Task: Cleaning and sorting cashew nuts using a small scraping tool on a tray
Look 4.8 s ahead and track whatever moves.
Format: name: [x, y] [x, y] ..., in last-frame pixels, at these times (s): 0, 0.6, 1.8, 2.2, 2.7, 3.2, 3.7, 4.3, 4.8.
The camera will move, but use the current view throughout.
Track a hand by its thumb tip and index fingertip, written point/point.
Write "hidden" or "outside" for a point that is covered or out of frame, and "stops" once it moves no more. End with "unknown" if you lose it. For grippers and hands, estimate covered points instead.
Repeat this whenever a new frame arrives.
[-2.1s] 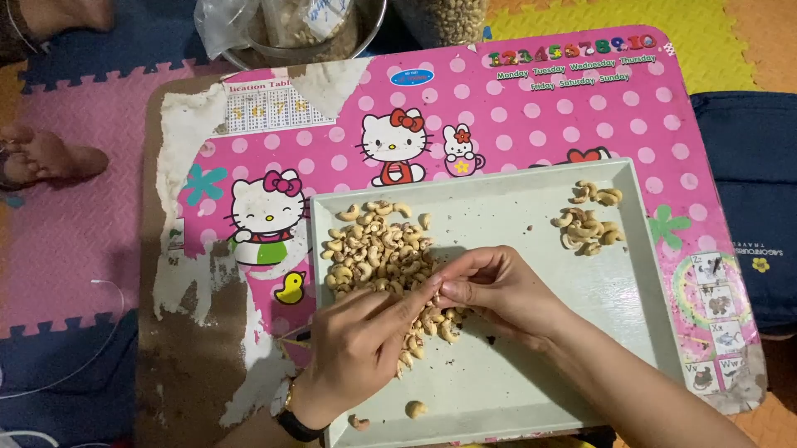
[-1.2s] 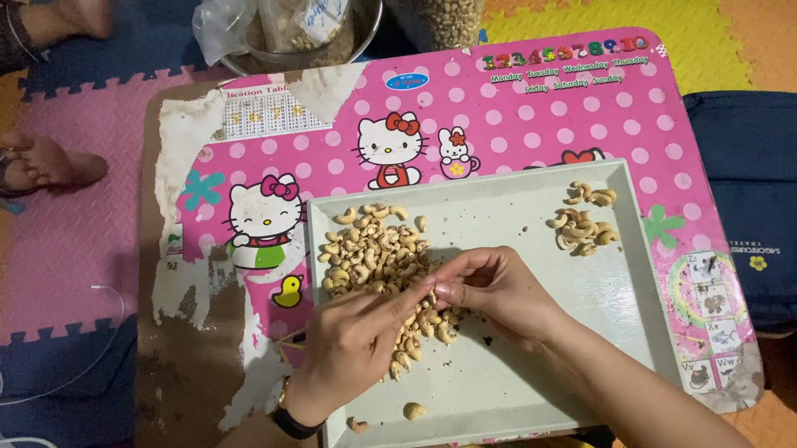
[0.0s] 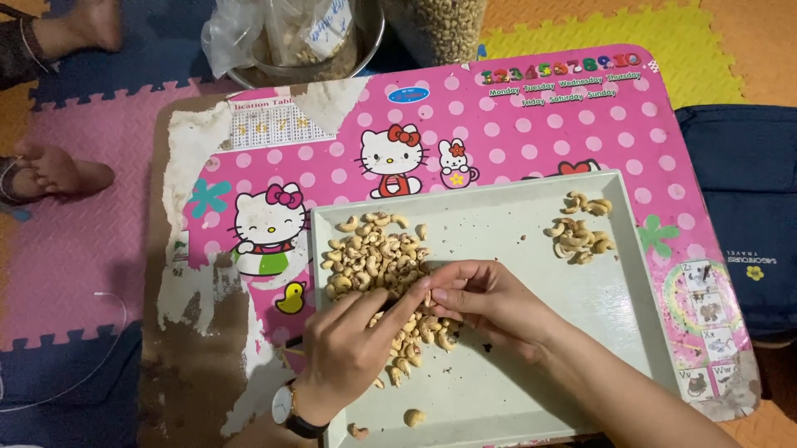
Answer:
left hand: [391, 306]/[422, 277] [405, 319]/[427, 280] [401, 313]/[426, 282] [400, 311]/[427, 284] [403, 317]/[427, 278] [401, 311]/[431, 283] [403, 313]/[429, 282] [396, 320]/[428, 286] [409, 326]/[427, 273]

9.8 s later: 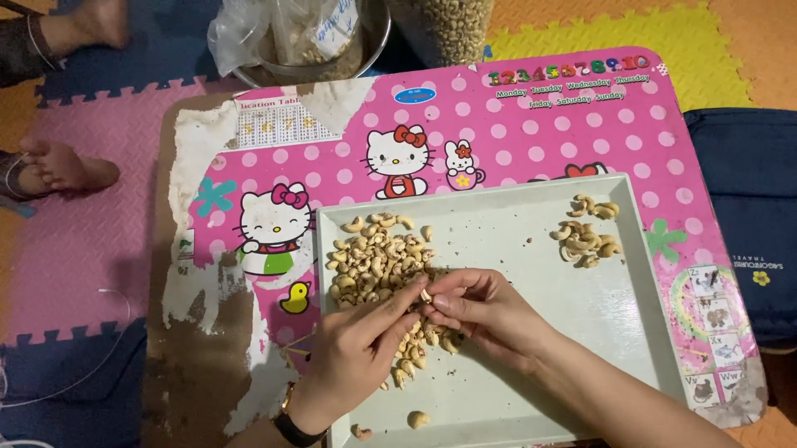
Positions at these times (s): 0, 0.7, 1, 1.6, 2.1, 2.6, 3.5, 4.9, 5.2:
right hand: [440, 304]/[432, 297] [438, 308]/[434, 302] [440, 310]/[436, 305] [446, 297]/[433, 291] [446, 289]/[436, 284] [447, 289]/[436, 282] [444, 297]/[434, 290] [439, 307]/[433, 292] [438, 306]/[432, 293]

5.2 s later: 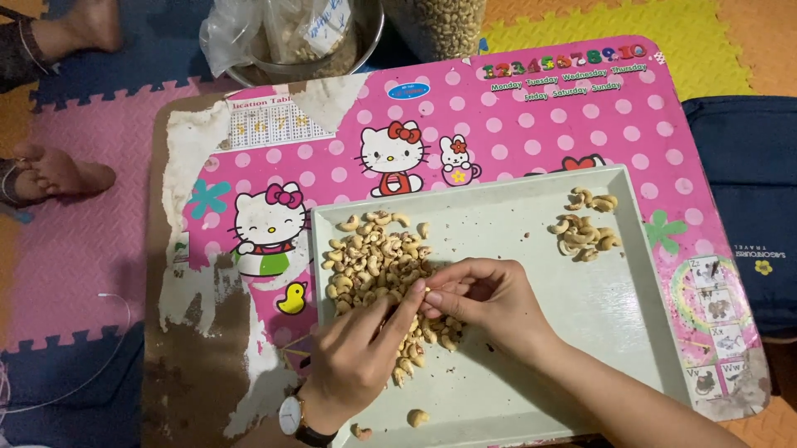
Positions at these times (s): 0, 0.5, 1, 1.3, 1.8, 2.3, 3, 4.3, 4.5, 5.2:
small black-handled scraping knife: [366, 325] [370, 327] [366, 327] [363, 327] [371, 328] [384, 349] [411, 355] [388, 320] stops
cashew nut: [426, 290] [424, 291] [426, 293] [424, 294] [427, 286] [570, 243] hidden hidden hidden hidden
cashew nut: [401, 219] [401, 219] [401, 219] [401, 219] [401, 219] [401, 219] hidden [453, 287] [451, 289] [451, 294]
left hand: [400, 311]/[419, 285] [402, 317]/[411, 282] [403, 316]/[416, 282] [399, 314]/[413, 282] [394, 312]/[397, 295] [427, 348]/[429, 328] [448, 368]/[438, 350] [425, 308]/[449, 271] [420, 311]/[448, 272] [412, 309]/[450, 278]
right hand: [435, 302]/[428, 289] [435, 301]/[425, 280] [436, 303]/[426, 287] [435, 302]/[425, 287] [442, 290]/[424, 276] [585, 246]/[584, 234] [401, 226]/[407, 211] [463, 281]/[447, 275] [460, 284]/[447, 278] [462, 287]/[451, 281]

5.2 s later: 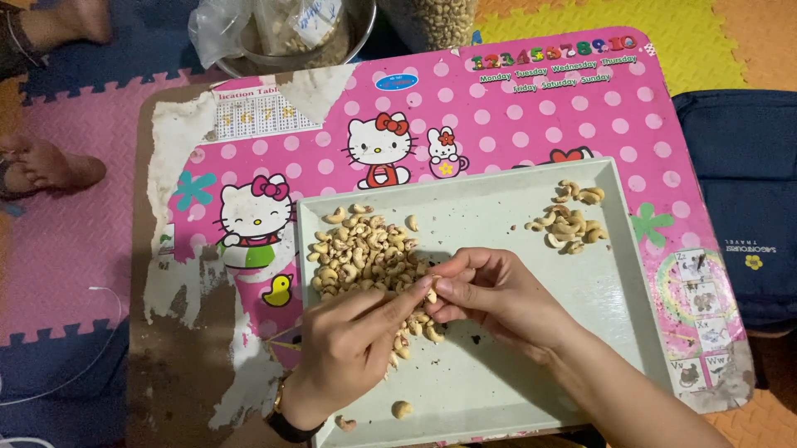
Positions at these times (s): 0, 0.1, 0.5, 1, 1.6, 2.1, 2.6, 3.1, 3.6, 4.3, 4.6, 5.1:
small black-handled scraping knife: [362, 316] [363, 317] [363, 319] [364, 319] [365, 319] [367, 318] [365, 322] [365, 323] [358, 317] [357, 317] [355, 317] [388, 331]
cashew nut: [431, 295] [431, 297] [431, 298] [430, 297] [432, 298] [432, 297] [432, 298] [432, 288] [424, 274] [423, 285] [424, 284] [523, 239]
left hand: [392, 310]/[428, 279] [394, 311]/[426, 282] [399, 314]/[427, 284] [399, 318]/[425, 280] [401, 316]/[430, 284] [405, 318]/[430, 283] [399, 316]/[427, 285] [393, 320]/[425, 280] [391, 301]/[408, 263] [388, 298]/[416, 262] [388, 289]/[413, 263] [433, 320]/[436, 308]
right hand: [444, 287]/[433, 281] [443, 289]/[434, 283] [442, 290]/[432, 284] [442, 288]/[434, 284] [443, 288]/[437, 286] [446, 289]/[437, 285] [446, 294]/[436, 286] [447, 289]/[439, 283] [444, 281]/[444, 279] [437, 294]/[425, 281] [435, 295]/[421, 281] [539, 247]/[528, 218]

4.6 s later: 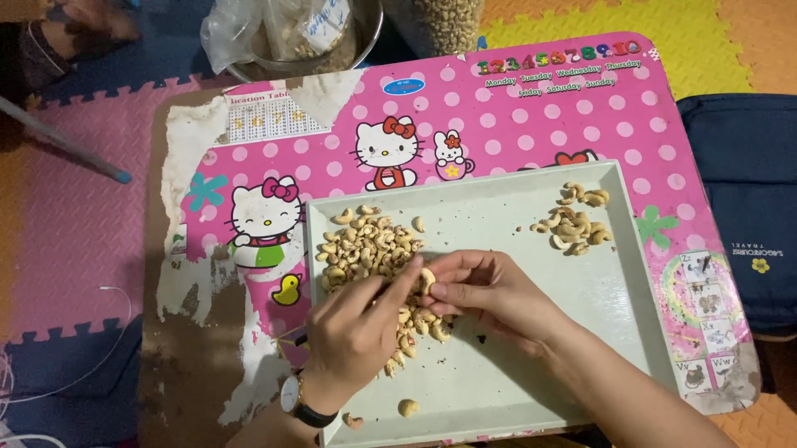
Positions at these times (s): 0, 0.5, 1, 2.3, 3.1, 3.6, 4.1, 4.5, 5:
small black-handled scraping knife: [360, 311] [392, 327] [418, 338] [366, 345] [374, 322] stops
cashew nut: [427, 280] [526, 234] hidden hidden hidden hidden hidden hidden hidden
cashew nut: hidden hidden hidden [444, 281] [442, 300] [437, 295] [433, 292] [435, 293] [435, 300]
left hand: [392, 285]/[416, 259] [436, 316]/[439, 304] [459, 348]/[453, 350] [409, 331]/[406, 320] [417, 315]/[437, 278] [403, 306]/[432, 270] [399, 298]/[428, 269] [409, 305]/[431, 269] [403, 310]/[434, 277]
right hand: [438, 291]/[425, 278] [540, 245]/[530, 216] [545, 256]/[496, 219] [459, 278]/[449, 274] [454, 294]/[443, 287] [448, 290]/[440, 285] [447, 296]/[436, 281] [449, 299]/[438, 285] [448, 303]/[430, 285]

